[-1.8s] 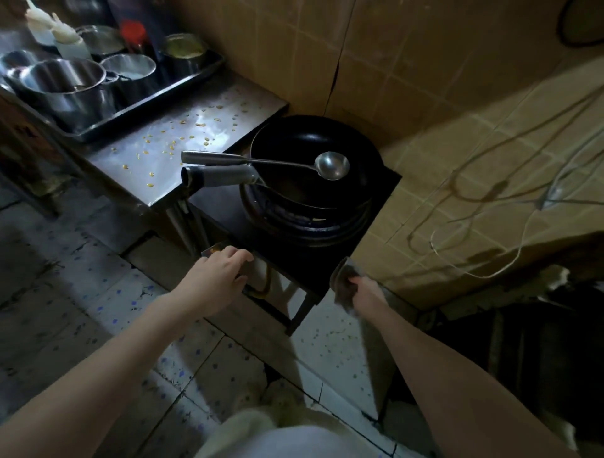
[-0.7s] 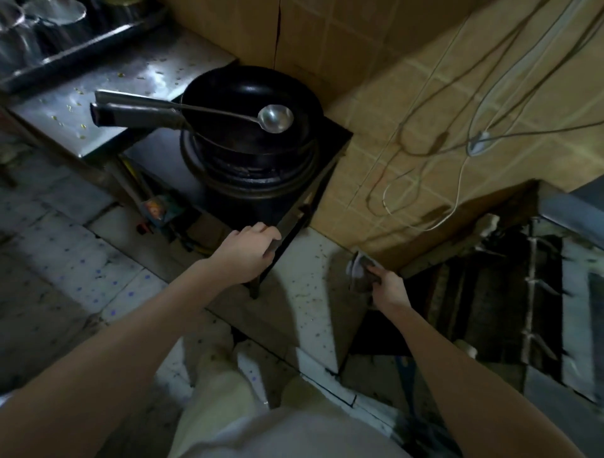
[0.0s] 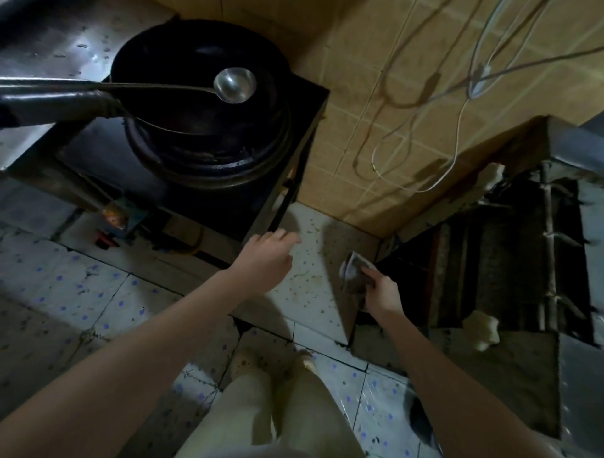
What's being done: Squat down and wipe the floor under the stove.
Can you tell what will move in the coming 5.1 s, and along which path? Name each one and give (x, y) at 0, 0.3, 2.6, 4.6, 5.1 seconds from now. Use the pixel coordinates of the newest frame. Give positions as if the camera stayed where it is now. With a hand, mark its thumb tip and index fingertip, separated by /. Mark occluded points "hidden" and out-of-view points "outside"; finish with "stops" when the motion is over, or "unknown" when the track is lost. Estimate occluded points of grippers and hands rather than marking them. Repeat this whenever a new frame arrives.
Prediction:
gray cleaning cloth: (356, 271) (347, 272) (311, 226) (354, 247) (317, 243)
left hand: (290, 252)/(300, 236) (304, 260)/(312, 243) (288, 247)/(289, 239) unknown
right hand: (372, 281)/(365, 267) (356, 283)/(351, 269) (312, 230)/(310, 223) (354, 248)/(355, 246) (315, 249)/(313, 241)

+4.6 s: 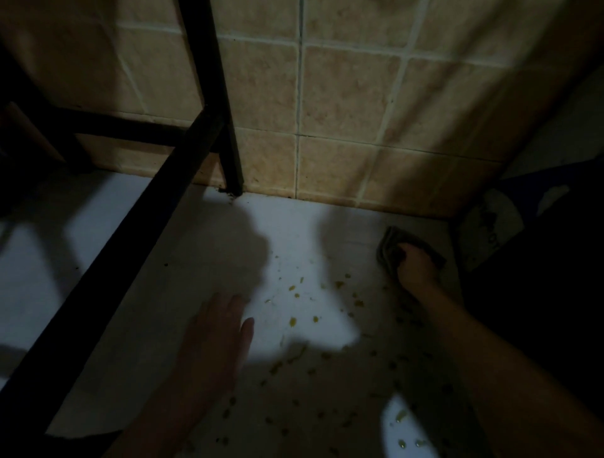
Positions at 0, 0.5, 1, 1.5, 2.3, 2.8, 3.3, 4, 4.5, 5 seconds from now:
gray cleaning cloth: (399, 249) (312, 262) (413, 246) (322, 239) (276, 242) (350, 264) (370, 295) (305, 323) (414, 364) (278, 377)
right hand: (401, 252)/(400, 249) (311, 278)/(301, 261) (420, 250)/(419, 240) (320, 251)/(314, 243) (275, 261)/(269, 243) (358, 272)/(348, 260) (372, 310)/(367, 290) (317, 345)/(302, 321) (421, 388)/(411, 360) (284, 408)/(268, 376)

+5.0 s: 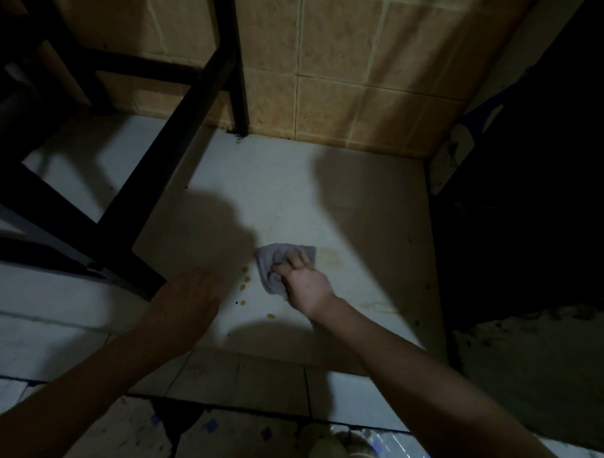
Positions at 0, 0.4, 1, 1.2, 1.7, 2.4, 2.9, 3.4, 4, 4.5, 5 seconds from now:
gray cleaning cloth: (281, 263) (316, 279) (394, 249) (396, 227) (394, 270) (320, 311) (244, 305) (249, 278) (295, 284) (234, 288) (366, 245)
left hand: (220, 293)/(215, 284) (241, 288)/(237, 276) (278, 271)/(279, 260) (282, 269)/(283, 255) (284, 269)/(288, 256) (247, 317)/(244, 311) (188, 335)/(192, 313) (186, 326)/(191, 307) (218, 311)/(223, 291) (189, 313)/(193, 290) (228, 301)/(224, 282)
right hand: (286, 284)/(274, 264) (330, 300)/(314, 279) (400, 260)/(394, 249) (404, 237)/(398, 231) (400, 286)/(393, 272) (321, 331)/(313, 309) (238, 329)/(234, 333) (252, 290)/(237, 274) (296, 303)/(287, 284) (237, 302)/(224, 289) (366, 258)/(365, 246)

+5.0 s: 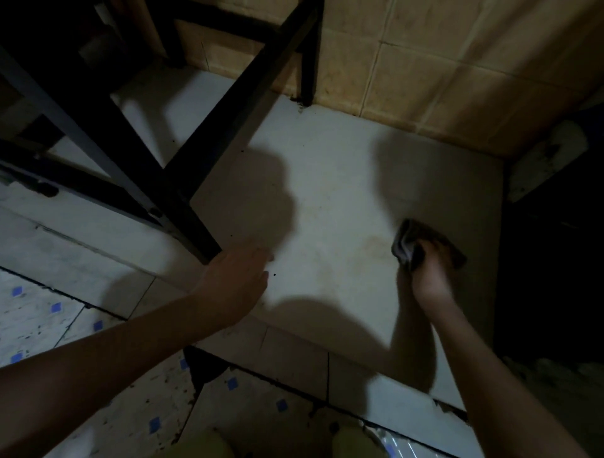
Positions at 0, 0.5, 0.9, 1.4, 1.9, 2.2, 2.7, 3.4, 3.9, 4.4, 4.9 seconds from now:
gray cleaning cloth: (420, 243) (314, 249) (302, 232) (421, 248) (316, 288) (383, 302) (412, 331) (411, 344) (386, 326) (283, 286) (380, 307)
left hand: (270, 271)/(268, 252) (260, 257)/(264, 247) (266, 251)/(272, 241) (307, 247)/(313, 237) (322, 204)/(323, 193) (326, 218)/(328, 204) (330, 218)/(333, 205) (332, 218)/(334, 210) (308, 223)/(311, 212) (273, 217)/(272, 211) (307, 225)/(308, 221)
right hand: (417, 256)/(418, 243) (309, 264)/(304, 246) (303, 243)/(297, 226) (418, 265)/(419, 248) (316, 317)/(308, 312) (379, 330)/(373, 304) (404, 354)/(401, 322) (414, 382)/(405, 349) (380, 367)/(375, 333) (270, 329)/(266, 315) (374, 341)/(371, 310)

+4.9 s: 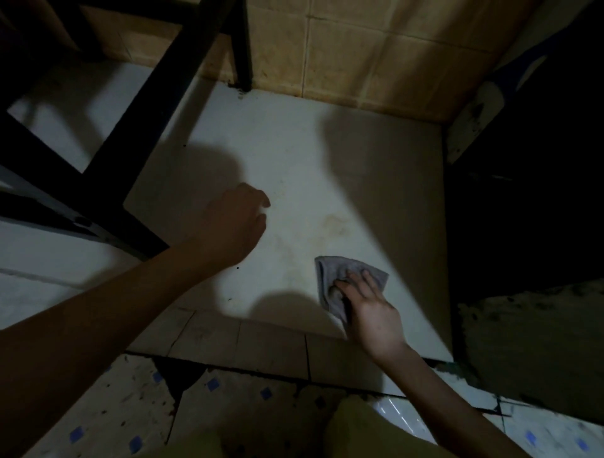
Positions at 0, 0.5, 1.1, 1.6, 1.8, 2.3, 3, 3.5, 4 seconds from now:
gray cleaning cloth: (345, 280) (389, 267) (386, 188) (390, 149) (391, 134) (304, 132) (284, 200) (283, 252) (316, 287)
left hand: (260, 212)/(261, 208) (271, 210)/(274, 200) (301, 158)/(302, 150) (303, 145)/(303, 139) (286, 150)/(287, 142) (267, 187)/(269, 172) (242, 258)/(252, 247) (224, 319)/(238, 298) (272, 286)/(275, 271)
right hand: (344, 314)/(337, 285) (396, 288)/(382, 263) (381, 194)/(382, 188) (388, 152)/(388, 146) (393, 138)/(388, 133) (303, 138)/(295, 136) (288, 217)/(274, 202) (284, 268)/(271, 251) (321, 311)/(306, 288)

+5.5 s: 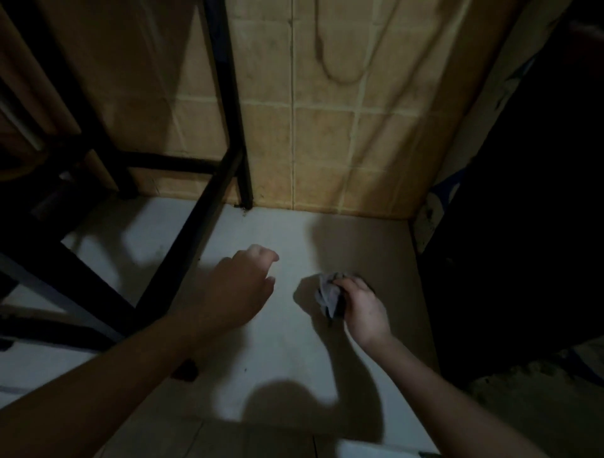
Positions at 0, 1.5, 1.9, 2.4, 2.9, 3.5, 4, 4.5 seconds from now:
gray cleaning cloth: (333, 294) outside hidden hidden hidden hidden hidden hidden
left hand: (274, 273)/(280, 254) outside unknown
right hand: (344, 300)/(331, 280) outside unknown

